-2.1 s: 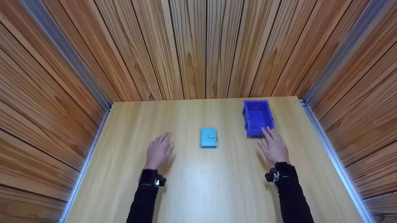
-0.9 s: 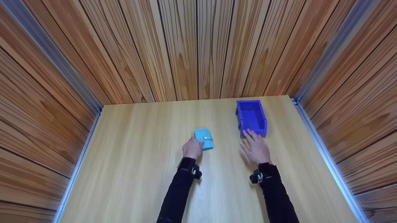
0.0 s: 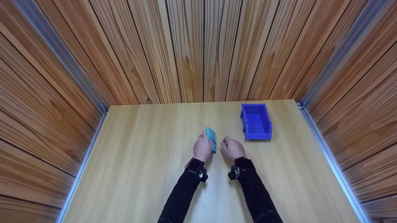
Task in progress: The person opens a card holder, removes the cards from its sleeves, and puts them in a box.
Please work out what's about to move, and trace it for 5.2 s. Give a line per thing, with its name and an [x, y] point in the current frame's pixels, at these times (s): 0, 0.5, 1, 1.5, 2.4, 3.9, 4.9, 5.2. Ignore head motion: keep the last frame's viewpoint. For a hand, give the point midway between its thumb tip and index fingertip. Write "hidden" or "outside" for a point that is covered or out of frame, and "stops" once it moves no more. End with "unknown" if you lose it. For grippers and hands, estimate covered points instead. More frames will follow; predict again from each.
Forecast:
light blue card holder: [212, 139] [211, 134] [211, 134] [210, 141] [208, 142] [201, 143] stops
left hand: [211, 137] [213, 136] [213, 137] [209, 138] [208, 140] [190, 140] [186, 143] [192, 143]
right hand: [225, 144] [217, 142] [218, 142] [226, 143] [227, 143] [228, 142] [229, 143] [228, 140]

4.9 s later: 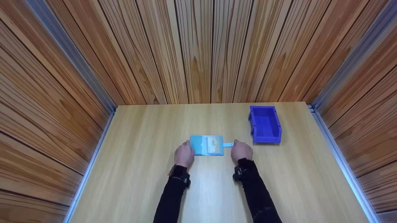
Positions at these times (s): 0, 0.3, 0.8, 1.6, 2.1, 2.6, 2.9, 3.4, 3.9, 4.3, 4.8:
yellow card: [213, 144] [213, 144] [213, 144] [213, 144] [213, 144] [207, 143] [198, 143] [194, 142] [197, 136] [209, 135] [217, 132]
left hand: [193, 145] [198, 145] [208, 146] [211, 146] [211, 145] [205, 144] [196, 143] [191, 143] [195, 137] [206, 136] [201, 139]
right hand: [237, 146] [235, 142] [219, 144] [219, 145] [220, 145] [220, 145] [220, 145] [220, 145] [222, 138] [218, 136] [226, 133]

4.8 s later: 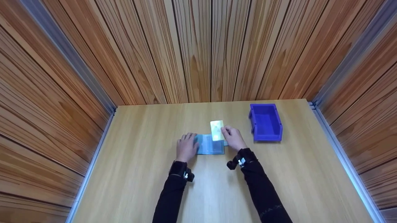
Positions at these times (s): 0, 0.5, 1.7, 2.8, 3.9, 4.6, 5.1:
yellow card: [217, 131] [240, 121] [271, 120] [265, 128] hidden [265, 128] [265, 128]
right hand: [226, 132] [248, 122] [278, 125] [272, 135] [252, 116] [222, 143] [219, 144]

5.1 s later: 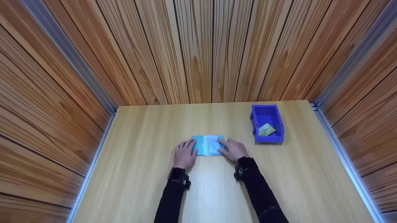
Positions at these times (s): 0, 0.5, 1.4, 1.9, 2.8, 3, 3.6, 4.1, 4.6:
left hand: [199, 145] [199, 145] [200, 146] [200, 146] [210, 146] stops
right hand: [220, 146] [215, 146] [210, 145] [222, 144] stops

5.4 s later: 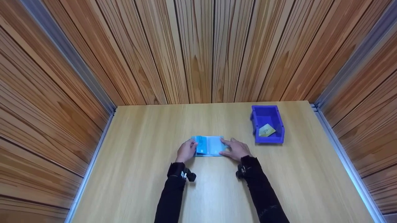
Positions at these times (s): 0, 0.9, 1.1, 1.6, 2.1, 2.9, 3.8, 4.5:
blue card: [201, 145] [207, 139] [212, 140] [212, 139] [216, 139] [252, 124] [270, 129] [267, 130]
left hand: [200, 145] [205, 141] [208, 140] [209, 140] [209, 141] [200, 146] stops
right hand: [223, 146] [227, 140] [225, 139] [221, 138] [224, 140] [258, 126] [278, 130] [272, 135]

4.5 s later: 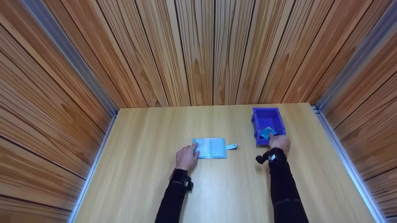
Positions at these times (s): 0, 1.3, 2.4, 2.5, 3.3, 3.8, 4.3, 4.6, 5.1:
right hand: [273, 137] [259, 122] [224, 149] [224, 149] [218, 139] [210, 144] [209, 147] [215, 147] [225, 148]

